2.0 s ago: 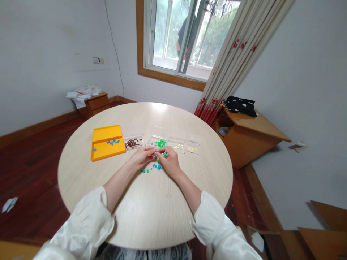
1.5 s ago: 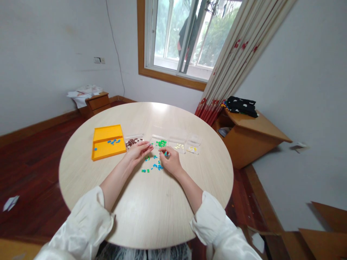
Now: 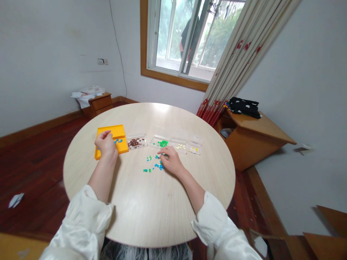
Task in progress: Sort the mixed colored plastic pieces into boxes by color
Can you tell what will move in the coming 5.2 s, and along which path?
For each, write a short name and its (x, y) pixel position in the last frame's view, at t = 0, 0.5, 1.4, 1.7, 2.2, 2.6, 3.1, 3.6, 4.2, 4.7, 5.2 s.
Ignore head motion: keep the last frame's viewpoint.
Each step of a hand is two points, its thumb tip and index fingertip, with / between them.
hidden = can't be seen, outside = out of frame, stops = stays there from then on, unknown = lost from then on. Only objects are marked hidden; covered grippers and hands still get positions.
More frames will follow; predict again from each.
small green plastic piece: hidden hidden hidden hidden (161, 151) (162, 150) (164, 148) (167, 144) hidden hidden hidden
left hand: (111, 135)/(110, 131) (118, 134)/(119, 130) (149, 147)/(153, 146) (149, 146)/(153, 146) (151, 151)/(154, 151) (147, 156)/(153, 156) (148, 158)/(152, 158) (149, 157)/(152, 159) (153, 153)/(155, 153) (153, 151)/(154, 151) (148, 155)/(149, 155)
right hand: (162, 155)/(157, 155) (156, 159)/(158, 159) (156, 158)/(157, 158) (157, 158)/(156, 158) (161, 153)/(160, 154) (163, 152)/(161, 152) (164, 149)/(162, 148) (168, 147)/(166, 140) (160, 153)/(156, 149) (161, 152)/(158, 153) (168, 145)/(167, 141)

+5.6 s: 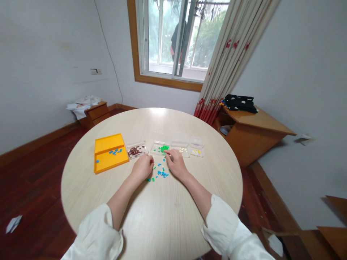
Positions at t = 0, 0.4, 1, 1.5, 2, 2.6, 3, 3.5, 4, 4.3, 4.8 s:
small green plastic piece: hidden (158, 158) (159, 158) (164, 155) (169, 146) hidden hidden hidden hidden hidden hidden
left hand: (152, 163)/(153, 164) (157, 158)/(158, 161) (160, 158)/(160, 163) (146, 159)/(145, 161) (146, 168)/(149, 168) (149, 164)/(150, 166) (155, 160)/(155, 164) (158, 158)/(156, 161) (152, 168)/(154, 166) (150, 167)/(153, 168) (157, 159)/(156, 162)
right hand: (167, 155)/(162, 153) (159, 161)/(158, 160) (161, 161)/(160, 162) (165, 156)/(165, 160) (170, 147)/(167, 147) (165, 153)/(161, 154) (154, 163)/(153, 162) (157, 159)/(155, 160) (166, 151)/(163, 147) (164, 154)/(160, 153) (157, 160)/(156, 160)

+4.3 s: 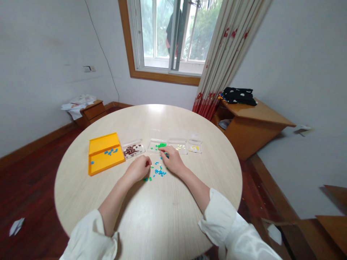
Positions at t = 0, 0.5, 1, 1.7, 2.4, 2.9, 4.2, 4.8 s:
left hand: (147, 165)/(151, 167) (154, 158)/(153, 160) (147, 157)/(151, 155) (149, 159)/(151, 158) (150, 159)/(151, 161) (151, 160)/(153, 162) (142, 162)/(141, 165) (144, 162)/(144, 165)
right hand: (161, 152)/(157, 151) (154, 158)/(153, 159) (180, 138)/(179, 140) (165, 155)/(161, 155) (164, 154)/(162, 155) (165, 154)/(163, 156) (186, 152)/(182, 151) (183, 157)/(178, 157)

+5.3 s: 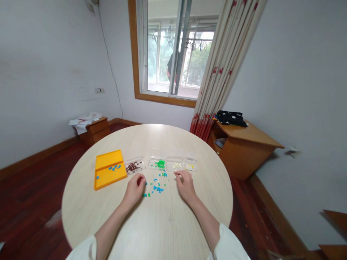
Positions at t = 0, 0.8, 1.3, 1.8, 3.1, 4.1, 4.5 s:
left hand: (145, 179)/(145, 182) (141, 178)/(141, 181) (145, 181)/(146, 183) (157, 191)/(156, 193) (149, 171)/(151, 173) (150, 176)/(152, 178) (150, 177)/(152, 179)
right hand: (177, 176)/(173, 176) (172, 181)/(169, 182) (176, 179)/(172, 180) (156, 194)/(153, 189) (176, 162)/(174, 160) (167, 176)/(165, 175) (167, 176)/(165, 177)

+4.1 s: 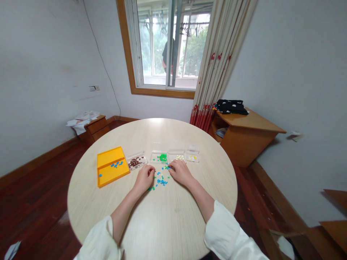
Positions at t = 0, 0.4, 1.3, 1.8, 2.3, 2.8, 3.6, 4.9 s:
small blue plastic piece: hidden hidden (162, 168) (160, 170) (159, 170) (159, 171) (160, 169) (111, 162)
left hand: (153, 170)/(155, 172) (153, 171)/(155, 173) (157, 171)/(158, 168) (160, 172)/(161, 172) (158, 171)/(159, 172) (158, 173)/(158, 174) (161, 173)/(162, 172) (113, 162)/(113, 160)
right hand: (170, 169)/(168, 168) (170, 169)/(168, 170) (165, 169)/(163, 170) (162, 171)/(160, 173) (162, 172)/(159, 172) (161, 172)/(158, 172) (161, 171)/(159, 169) (166, 167)/(164, 164)

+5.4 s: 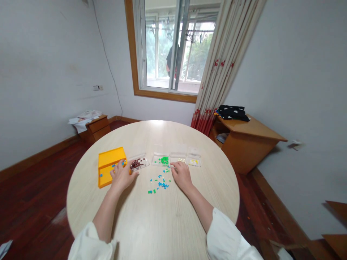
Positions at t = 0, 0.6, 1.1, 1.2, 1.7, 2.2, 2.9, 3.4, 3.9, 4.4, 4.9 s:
left hand: (136, 171)/(133, 161) (135, 167)/(136, 163) (137, 162)/(138, 158) (138, 161)/(139, 157) (136, 161)/(138, 157) (136, 161)/(138, 158) (135, 161)/(137, 158) (140, 159)/(142, 157) (158, 171)/(160, 167) (157, 173)/(156, 163) (146, 165)/(150, 163)
right hand: (173, 167)/(169, 165) (170, 168)/(167, 163) (170, 164)/(167, 161) (169, 163)/(166, 160) (170, 163)/(167, 160) (170, 162)/(167, 160) (168, 166)/(165, 165) (171, 169)/(167, 168) (173, 171)/(166, 168) (171, 173)/(168, 167) (160, 174)/(161, 166)

